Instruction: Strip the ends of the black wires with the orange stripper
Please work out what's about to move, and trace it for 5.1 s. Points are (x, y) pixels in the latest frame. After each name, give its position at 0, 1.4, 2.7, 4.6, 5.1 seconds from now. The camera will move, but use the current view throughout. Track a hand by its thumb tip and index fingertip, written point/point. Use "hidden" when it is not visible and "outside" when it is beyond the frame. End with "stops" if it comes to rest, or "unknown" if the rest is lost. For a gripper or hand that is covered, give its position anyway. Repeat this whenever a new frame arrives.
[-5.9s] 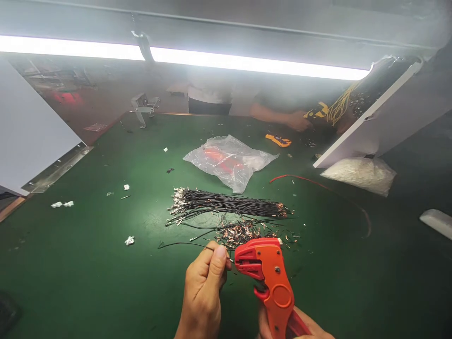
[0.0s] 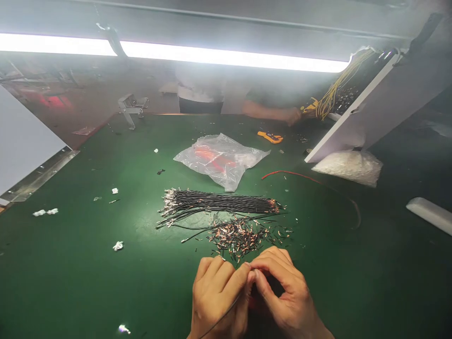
orange and red wire stripper: (253, 299) (253, 299) (267, 263) (264, 264) (262, 265)
thin black wire: (215, 323) (171, 284) (215, 286) hidden hidden
left hand: (243, 274)/(250, 270) (214, 250)/(218, 254) (218, 289)/(219, 286) unknown
right hand: (255, 269)/(250, 276) (260, 262)/(256, 258) outside/(243, 281) (274, 317)/(250, 312) (271, 313)/(254, 312)

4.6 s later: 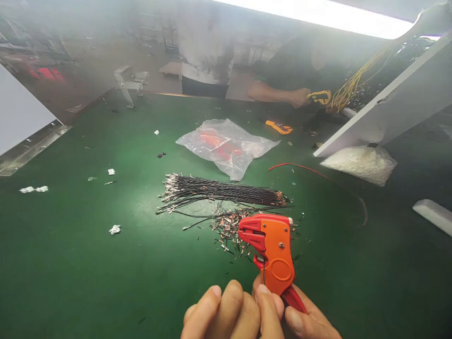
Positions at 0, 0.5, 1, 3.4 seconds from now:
thin black wire: hidden hidden (255, 300) (198, 227)
right hand: (291, 317)/(259, 307) (286, 312)/(262, 307) (284, 305)/(261, 306) unknown

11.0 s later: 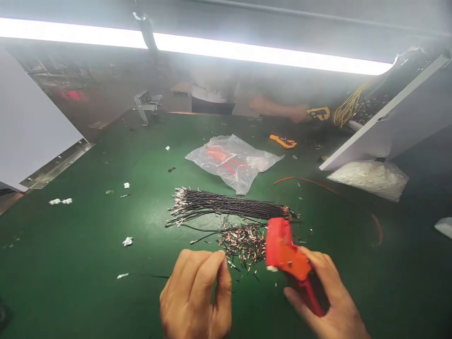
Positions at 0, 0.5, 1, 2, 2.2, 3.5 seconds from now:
orange and red wire stripper: (293, 261) (267, 311) stops
thin black wire: (169, 277) (203, 272) (208, 277) (208, 288) (211, 291) (224, 253)
left hand: (219, 261)/(228, 258) (241, 270)/(249, 273) (254, 282)/(261, 282) (254, 282)/(264, 296) (254, 284)/(265, 298) (247, 252)/(243, 281)
right hand: (291, 286)/(293, 254) (252, 338)/(255, 281) (278, 273)/(270, 275) (275, 267)/(268, 273) (275, 265)/(268, 270) (292, 271)/(285, 267)

